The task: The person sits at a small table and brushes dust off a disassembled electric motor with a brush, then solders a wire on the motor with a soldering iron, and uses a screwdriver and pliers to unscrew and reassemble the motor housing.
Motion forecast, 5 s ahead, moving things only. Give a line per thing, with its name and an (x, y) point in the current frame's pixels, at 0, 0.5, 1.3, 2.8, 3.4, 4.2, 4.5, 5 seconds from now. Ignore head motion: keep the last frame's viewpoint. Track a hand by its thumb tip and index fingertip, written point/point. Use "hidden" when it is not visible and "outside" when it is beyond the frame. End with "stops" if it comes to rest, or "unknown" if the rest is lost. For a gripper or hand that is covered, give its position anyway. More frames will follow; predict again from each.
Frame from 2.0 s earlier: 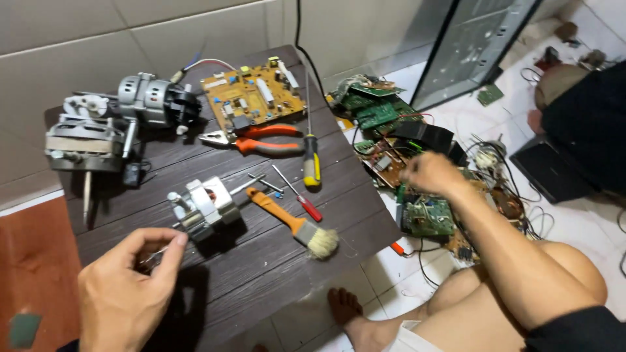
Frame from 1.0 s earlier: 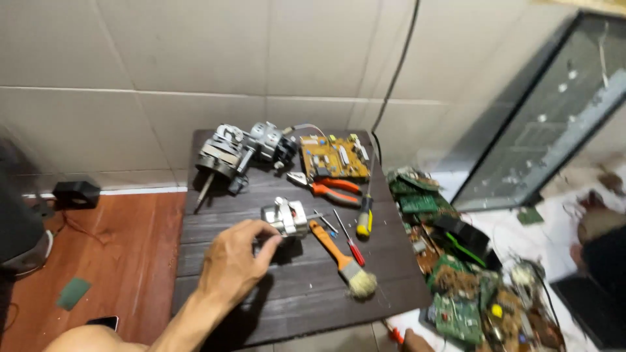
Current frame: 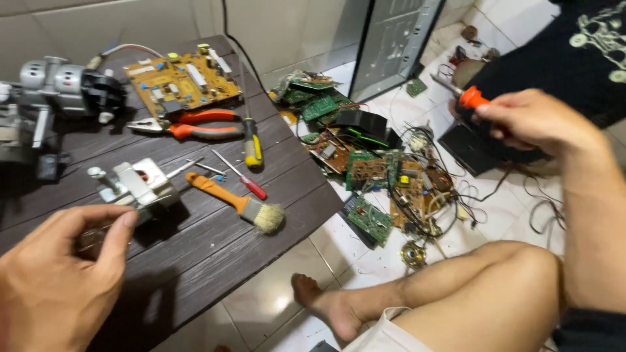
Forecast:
orange soldering iron: (475, 100) (290, 39) (176, 157) (156, 179) stops
thin solder wire: (91, 242) hidden hidden (97, 199) (97, 198) stops
left hand: (121, 221)/(117, 214) (100, 225)/(94, 218) (99, 217)/(98, 210) (102, 211)/(106, 235) (93, 213)/(107, 235) (93, 210)/(106, 234) stops
right hand: (484, 112)/(479, 121) (362, 61)/(324, 32) (237, 160)/(214, 143) (220, 191)/(194, 183) (222, 190)/(198, 190) (227, 195)/(200, 193) (224, 196)/(199, 194) (223, 191)/(202, 189)

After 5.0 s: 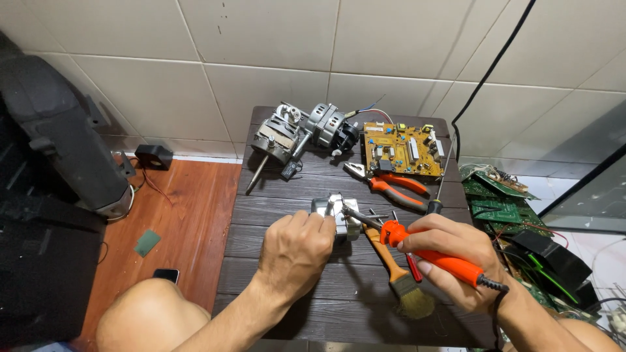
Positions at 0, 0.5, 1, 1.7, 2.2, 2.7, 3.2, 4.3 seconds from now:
orange soldering iron: (409, 242) (408, 243) (408, 244) (408, 244) (411, 242) (408, 244) (410, 241) (416, 229)
left hand: (322, 217)/(317, 239) (322, 219)/(319, 237) (323, 219)/(320, 237) (321, 217)/(312, 239) (318, 217)/(310, 233) (318, 218)/(313, 226) stops
right hand: (425, 267)/(407, 254) (423, 268)/(405, 255) (424, 270)/(406, 255) (423, 268)/(405, 255) (426, 266)/(408, 252) (424, 269)/(405, 256) (423, 265)/(406, 250) (427, 255)/(413, 230)

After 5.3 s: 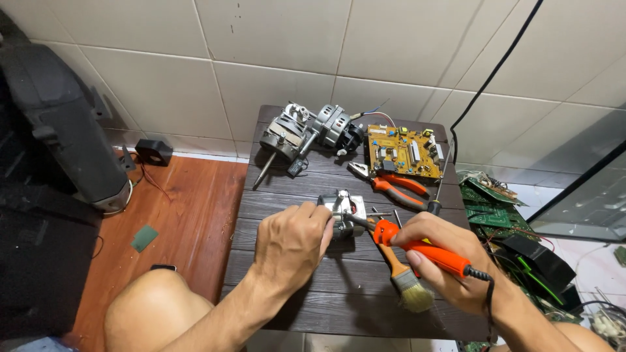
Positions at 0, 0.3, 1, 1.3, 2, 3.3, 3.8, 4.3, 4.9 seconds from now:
orange soldering iron: (402, 240) (405, 235) (405, 241) (409, 236) (415, 231) (463, 220) (466, 222) stops
left hand: (324, 213)/(318, 224) (323, 214)/(319, 224) (322, 215)/(318, 224) (323, 216)/(319, 224) (323, 217)/(318, 224) (328, 224)/(323, 227) stops
right hand: (414, 259)/(399, 247) (416, 251)/(403, 241) (412, 259)/(402, 250) (421, 257)/(405, 245) (427, 251)/(411, 235) (484, 213)/(461, 215) (487, 217)/(464, 218) (488, 220)/(465, 220) (492, 221)/(467, 222)

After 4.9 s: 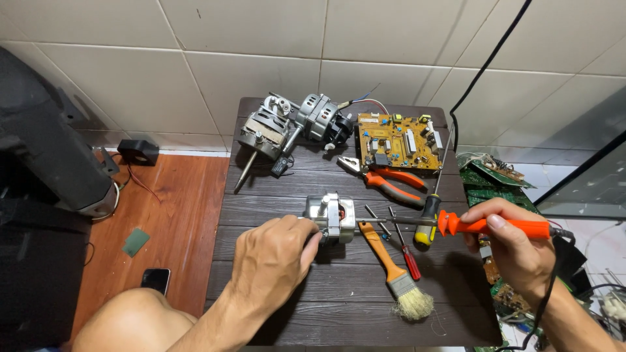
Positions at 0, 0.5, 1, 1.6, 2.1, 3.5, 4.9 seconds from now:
right hand: (494, 219)/(467, 220) (495, 221)/(469, 223) (497, 225)/(471, 228) (501, 228)/(473, 231) (497, 228)/(471, 231) (493, 232)/(466, 230) (493, 232)/(466, 229)

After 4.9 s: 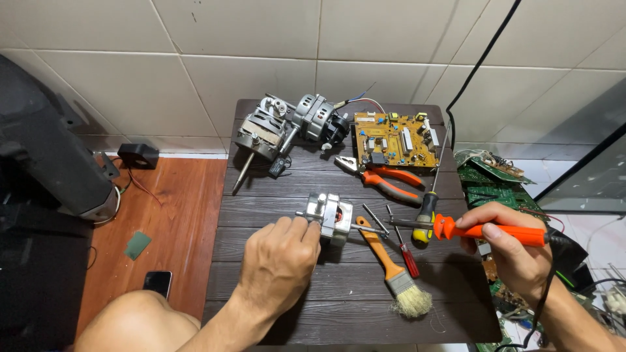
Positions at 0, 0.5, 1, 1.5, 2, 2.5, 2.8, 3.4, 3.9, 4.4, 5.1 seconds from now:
orange soldering iron: (464, 230) (463, 230) (463, 229) (445, 222) (400, 244) (400, 237) (405, 239) (408, 244) (406, 242) (413, 237) (414, 240)
left hand: (305, 225)/(304, 246) (318, 225)/(312, 240) (326, 235)/(328, 227) (295, 217)/(298, 207) (290, 207)/(291, 209) (286, 217)/(289, 214) (292, 222)/(291, 218) (290, 219)/(294, 200) (294, 222)/(297, 207) (339, 260)/(304, 194) (333, 248)/(313, 194)
right hand: (490, 229)/(463, 227) (489, 231)/(462, 229) (487, 231)/(460, 228) (459, 243)/(449, 221) (416, 264)/(400, 250) (413, 255)/(397, 238) (420, 255)/(405, 241) (424, 261)/(409, 248) (423, 259)/(408, 244) (429, 254)/(418, 238) (427, 259)/(421, 242)

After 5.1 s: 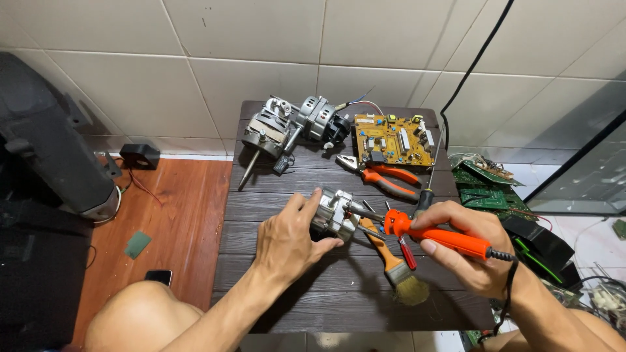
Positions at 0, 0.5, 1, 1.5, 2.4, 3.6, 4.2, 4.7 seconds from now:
orange soldering iron: (416, 230) (417, 247) (416, 252) (416, 250) (416, 247) (427, 245) (541, 201) outside
right hand: (427, 247)/(422, 231) (431, 266)/(423, 250) (429, 273)/(421, 257) (430, 271)/(422, 255) (428, 265)/(421, 252) (443, 262)/(435, 248) (546, 213)/(540, 200) outside

